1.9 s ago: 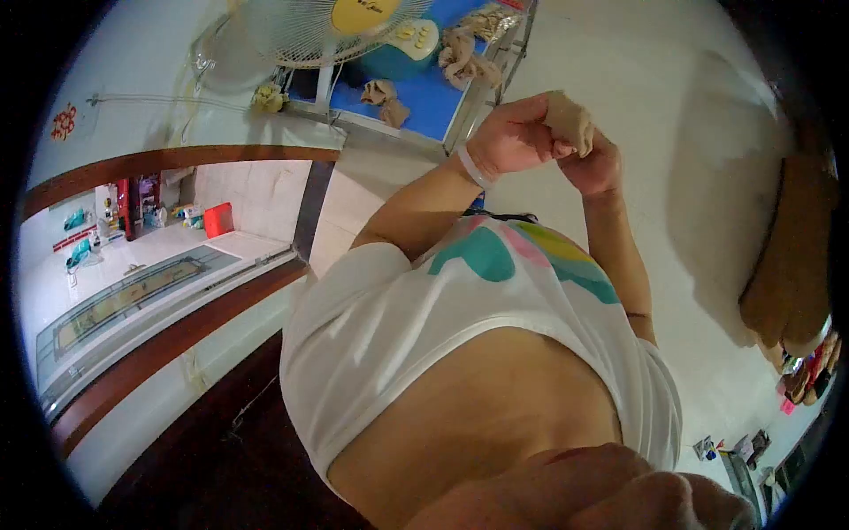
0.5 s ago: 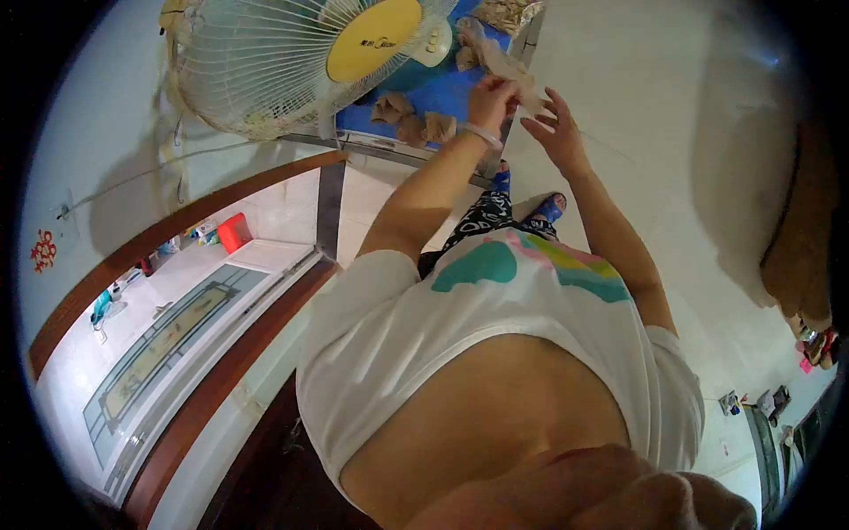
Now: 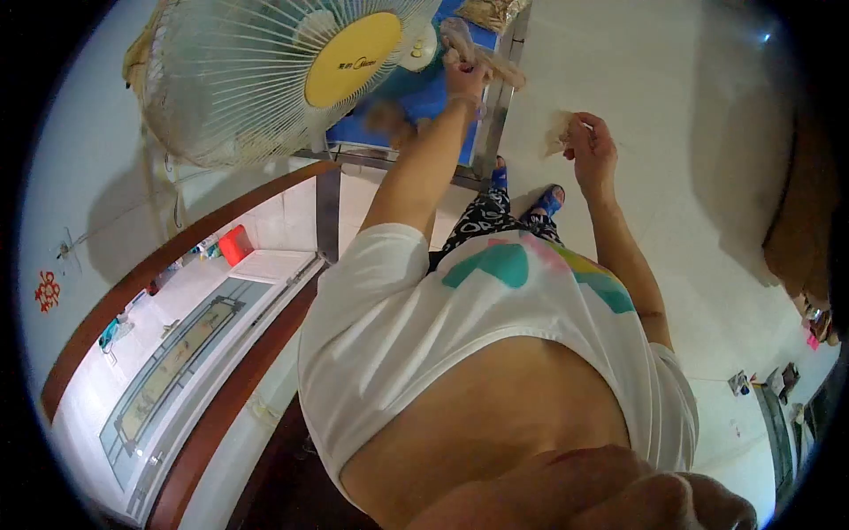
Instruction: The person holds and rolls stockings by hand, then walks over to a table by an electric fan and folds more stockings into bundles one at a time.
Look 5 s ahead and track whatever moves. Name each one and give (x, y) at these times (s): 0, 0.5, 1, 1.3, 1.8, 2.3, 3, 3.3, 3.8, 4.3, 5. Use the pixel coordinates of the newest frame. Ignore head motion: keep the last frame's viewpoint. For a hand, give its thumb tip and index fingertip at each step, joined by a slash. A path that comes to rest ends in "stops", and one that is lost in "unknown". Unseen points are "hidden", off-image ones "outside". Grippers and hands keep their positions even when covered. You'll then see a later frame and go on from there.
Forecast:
pair of sheer beige stockings: (558, 132) (561, 135) (592, 180) (617, 211) (704, 240) (729, 325) (731, 346) (741, 339) (725, 308) (727, 283) (708, 273)
left hand: (479, 65)/(470, 70) (427, 61)/(428, 51) (534, 147)/(561, 137) (578, 157)/(599, 149) (616, 205)/(635, 180) (714, 276)/(727, 242) (732, 264)/(732, 248) (729, 284)/(740, 257) (731, 258)/(739, 249) (710, 257)/(724, 221) (690, 247)/(706, 233)
right hand: (573, 124)/(568, 119) (579, 132)/(572, 121) (612, 128)/(567, 127) (662, 203)/(623, 178) (739, 224)/(724, 204) (728, 307)/(738, 286) (760, 323)/(763, 311) (757, 309)/(761, 292) (777, 247)/(790, 223) (756, 237)/(750, 217) (712, 227)/(697, 202)

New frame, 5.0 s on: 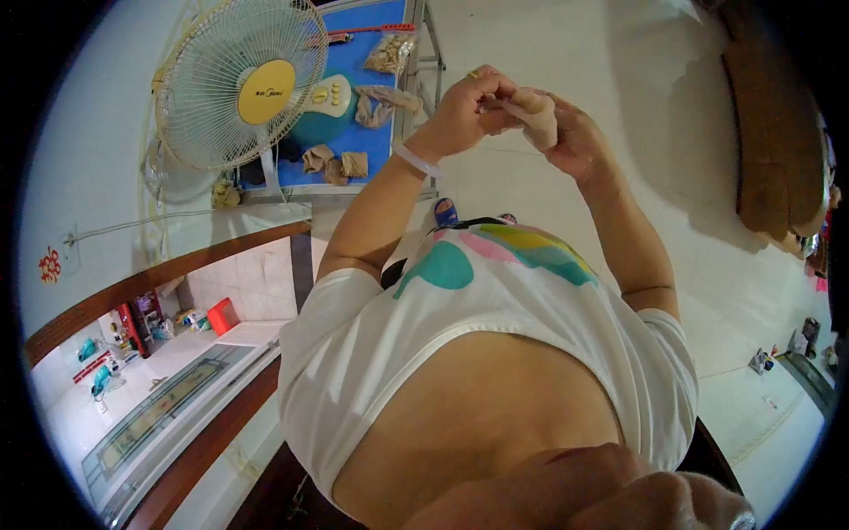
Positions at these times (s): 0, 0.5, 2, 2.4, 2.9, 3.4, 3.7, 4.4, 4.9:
pair of sheer beige stockings: (535, 117) (524, 110) (514, 97) (516, 99) (515, 97) (506, 106) (504, 106) (489, 102) (497, 109)
left hand: (517, 116)/(523, 96) (513, 113)/(517, 96) (503, 94)/(510, 96) (493, 92)/(502, 93) (516, 112)/(509, 97) (497, 100)/(495, 101) (496, 102)/(496, 101) (484, 95)/(496, 94) (481, 95)/(491, 98)
right hand: (543, 99)/(522, 91) (551, 100)/(541, 93) (534, 102)/(524, 96) (547, 102)/(536, 95) (523, 109)/(521, 104) (538, 107)/(532, 110) (531, 107)/(526, 107) (501, 135)/(500, 123) (523, 115)/(518, 107)

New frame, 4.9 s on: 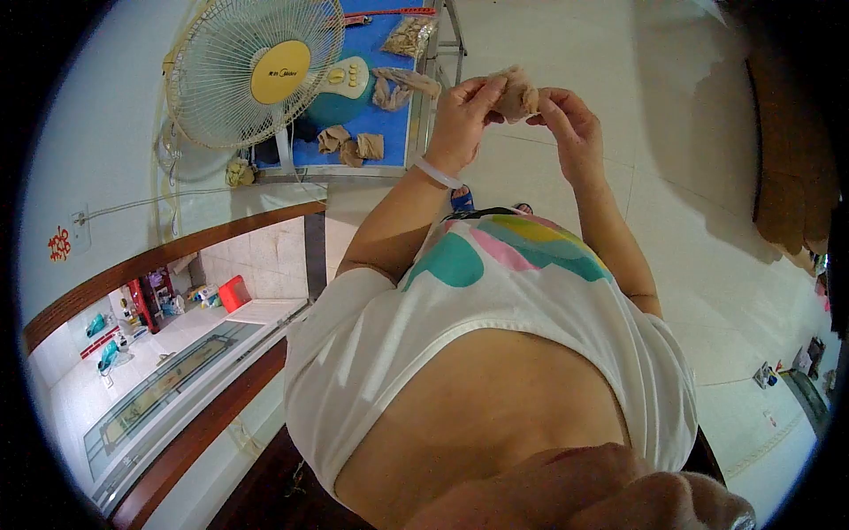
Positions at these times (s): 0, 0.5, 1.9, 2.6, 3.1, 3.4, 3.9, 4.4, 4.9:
pair of sheer beige stockings: (515, 95) (509, 88) (526, 82) (521, 84) (523, 96) (513, 94) (520, 96) (494, 106) (383, 126)
left hand: (498, 80)/(508, 84) (490, 78)/(494, 77) (510, 92)/(509, 84) (516, 96)/(509, 93) (512, 102)/(502, 93) (501, 87)/(511, 82) (491, 89)/(518, 84) (479, 105)/(482, 95) (380, 124)/(375, 121)
right hand: (541, 102)/(537, 95) (569, 92)/(558, 90) (536, 95)/(533, 92) (540, 104)/(541, 100) (551, 108)/(549, 101) (535, 99)/(533, 97) (543, 92)/(528, 91) (506, 108)/(501, 104) (465, 137)/(464, 143)

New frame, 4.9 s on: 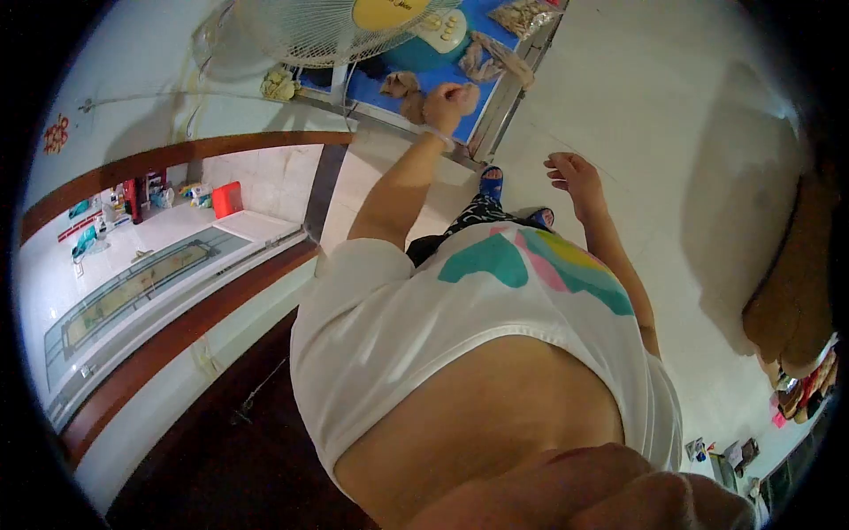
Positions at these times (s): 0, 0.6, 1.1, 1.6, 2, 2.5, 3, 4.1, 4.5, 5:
pair of sheer beige stockings: (466, 97) hidden hidden (468, 64) stops
pair of sheer beige stockings: (494, 58) (499, 52) (546, 49) (572, 118) (598, 162) (598, 72) (661, 112) (704, 118) (687, 123) (696, 126)
left hand: (464, 93)/(459, 88) (489, 68)/(483, 64) (451, 24)/(453, 28) (498, 60)/(489, 55) (511, 50)/(507, 50) (562, 10)/(575, 14) (685, 77)/(687, 80) (593, 117)/(601, 108) (616, 131)/(627, 126) (614, 127)/(613, 118)
right hand: (558, 156)/(551, 158) (541, 84)/(541, 89) (561, 47)/(560, 49) (598, 113)/(593, 106) (609, 155)/(604, 149) (669, 102)/(663, 81) (700, 116)/(695, 88) (770, 126)/(765, 128) (768, 119)/(758, 129) (790, 140)/(775, 142)

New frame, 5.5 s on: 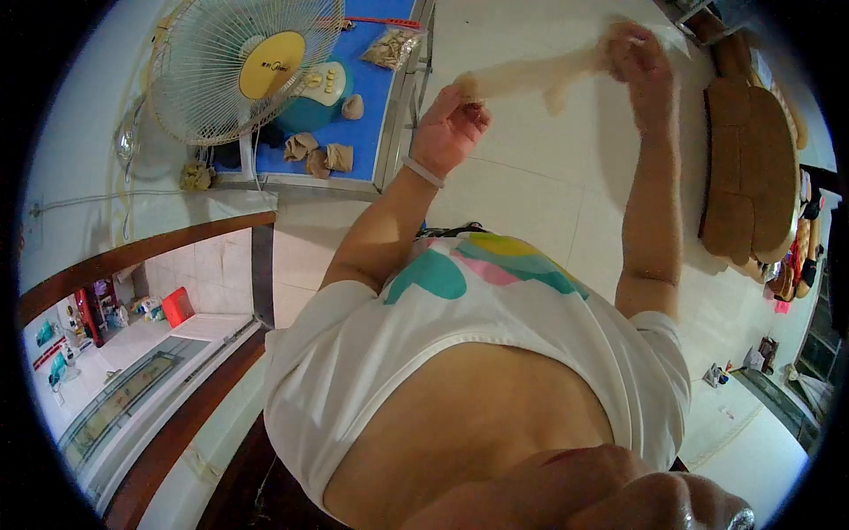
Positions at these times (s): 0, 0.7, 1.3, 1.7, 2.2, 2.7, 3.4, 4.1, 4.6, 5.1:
pair of sheer beige stockings: (547, 74) (509, 101) (510, 108) (514, 104) (560, 70) (594, 64) (584, 101) (546, 92) (535, 117) (534, 124)
left hand: (446, 87)/(460, 85) (468, 83)/(474, 82) (462, 88)/(464, 86) (437, 86)/(444, 81) (498, 101)/(516, 89) (533, 101)/(550, 90) (549, 151)/(556, 147) (546, 71)/(558, 70) (522, 110)/(537, 98) (514, 123)/(530, 110)
right hand: (615, 42)/(608, 34) (537, 96)/(528, 95) (537, 99)/(530, 93) (578, 62)/(564, 57) (634, 4)/(612, 2) (652, 9)/(639, 9) (663, 30)/(648, 28) (531, 116)/(529, 89) (541, 112)/(523, 107) (546, 109)/(530, 113)

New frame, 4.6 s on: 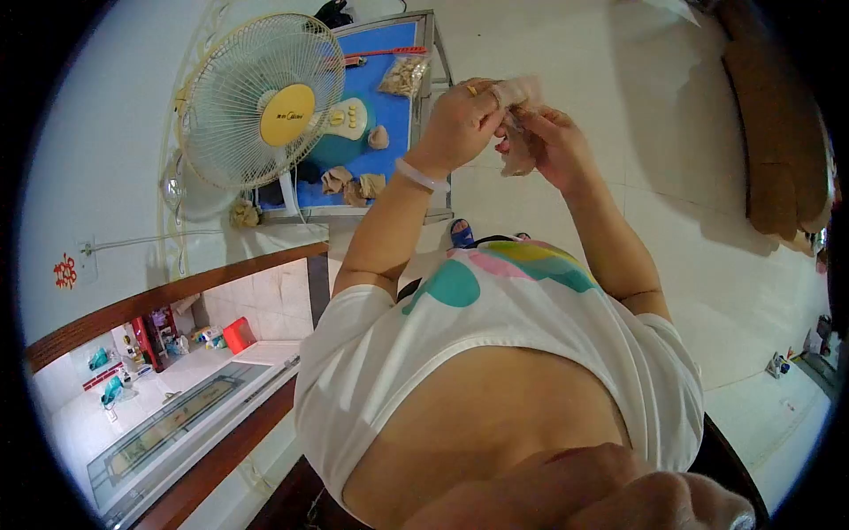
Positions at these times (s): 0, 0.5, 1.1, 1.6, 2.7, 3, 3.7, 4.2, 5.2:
pair of sheer beige stockings: (519, 119) (523, 125) (505, 119) (481, 107) (480, 118) (473, 115) (489, 116) (500, 130) (508, 117)
left hand: (504, 115)/(515, 100) (502, 129)/(515, 113) (478, 99)/(474, 90) (474, 94)/(471, 89) (441, 98)/(459, 93) (437, 98)/(444, 95) (463, 103)/(466, 96) (486, 116)/(470, 104) (489, 114)/(498, 113)
right hand: (523, 112)/(506, 112) (532, 109)/(519, 116) (524, 113)/(513, 113) (547, 105)/(539, 105) (520, 129)/(516, 131) (542, 119)/(536, 118) (548, 114)/(547, 111) (520, 120)/(528, 120) (535, 116)/(531, 111)

